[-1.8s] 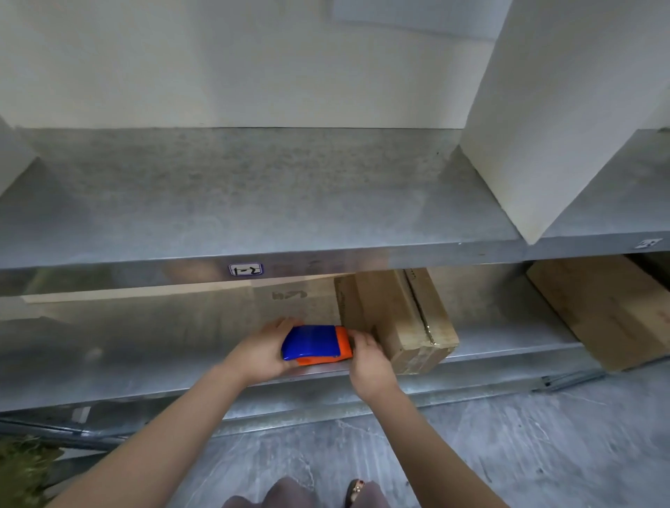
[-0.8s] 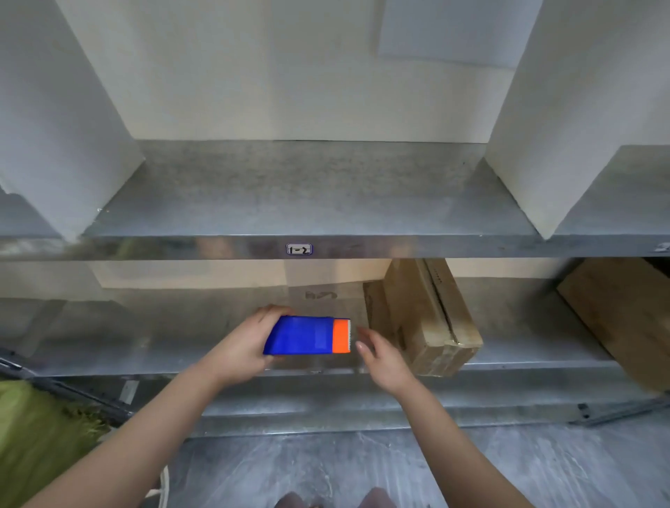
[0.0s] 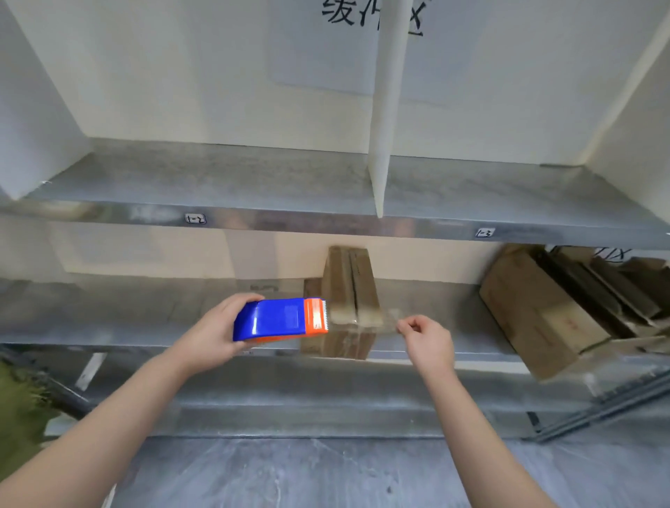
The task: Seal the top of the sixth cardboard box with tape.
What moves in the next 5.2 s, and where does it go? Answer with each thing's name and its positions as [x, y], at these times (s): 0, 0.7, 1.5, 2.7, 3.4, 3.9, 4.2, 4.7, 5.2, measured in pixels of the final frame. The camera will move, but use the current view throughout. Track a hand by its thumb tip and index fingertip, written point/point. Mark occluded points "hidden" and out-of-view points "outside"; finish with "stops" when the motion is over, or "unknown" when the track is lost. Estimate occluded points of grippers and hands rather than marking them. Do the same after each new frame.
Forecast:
blue and orange tape dispenser: [280, 319] [288, 317] [290, 314] [283, 310] [291, 322] [291, 319] [250, 332] [261, 327] [254, 326]
left hand: [260, 340]/[266, 303] [270, 333]/[276, 294] [277, 327]/[281, 292] [266, 318]/[276, 286] [284, 325]/[282, 294] [281, 328]/[282, 292] [240, 340]/[252, 308] [251, 337]/[257, 304] [315, 328]/[319, 297]
right hand: [401, 320]/[399, 329] [384, 329]/[383, 332] [361, 322]/[365, 301] [358, 315]/[362, 300] stops

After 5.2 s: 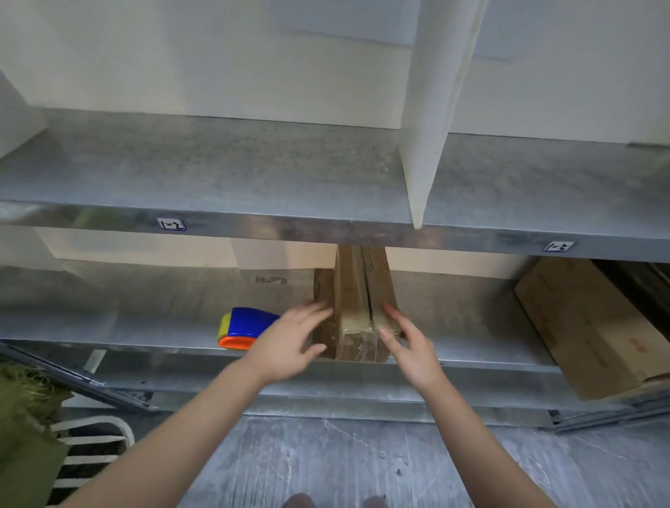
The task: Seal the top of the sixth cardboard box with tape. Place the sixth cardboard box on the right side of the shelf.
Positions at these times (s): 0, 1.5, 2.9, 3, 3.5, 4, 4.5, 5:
small narrow cardboard box: [362, 303] [362, 303] [368, 328] [373, 333] [384, 317] [368, 302] [363, 306] [400, 314]
left hand: [327, 342]/[333, 304] [338, 341]/[348, 305] [372, 335]/[343, 310] [375, 340]/[343, 300] [379, 308]/[354, 275] [358, 337]/[340, 290] [352, 354]/[331, 324] [327, 350]/[336, 312]
right hand: [379, 327]/[382, 306] [397, 345]/[392, 314] [370, 340]/[395, 320] [380, 335]/[403, 310] [416, 318]/[418, 288] [374, 345]/[393, 315] [353, 357]/[391, 319] [395, 360]/[429, 326]

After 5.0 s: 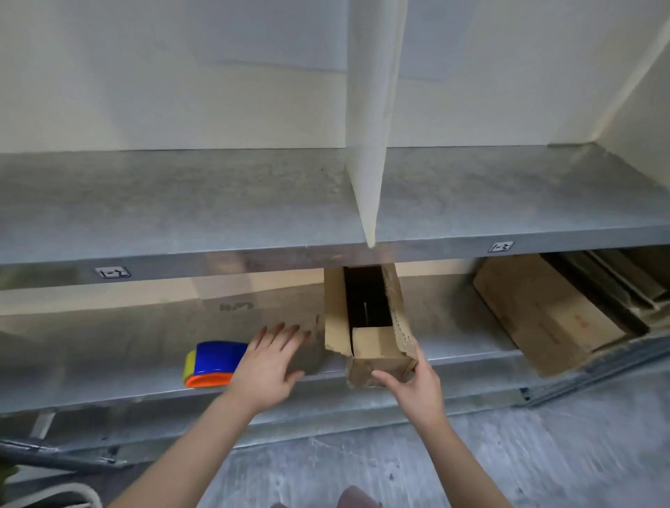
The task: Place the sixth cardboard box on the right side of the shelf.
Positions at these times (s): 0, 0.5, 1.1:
small narrow cardboard box: [370, 325] [482, 316] [503, 310]
left hand: [302, 372]/[306, 332] [412, 362]/[413, 321] [521, 355]/[496, 329]
right hand: [370, 372]/[398, 332] [501, 370]/[513, 327] [516, 360]/[531, 331]

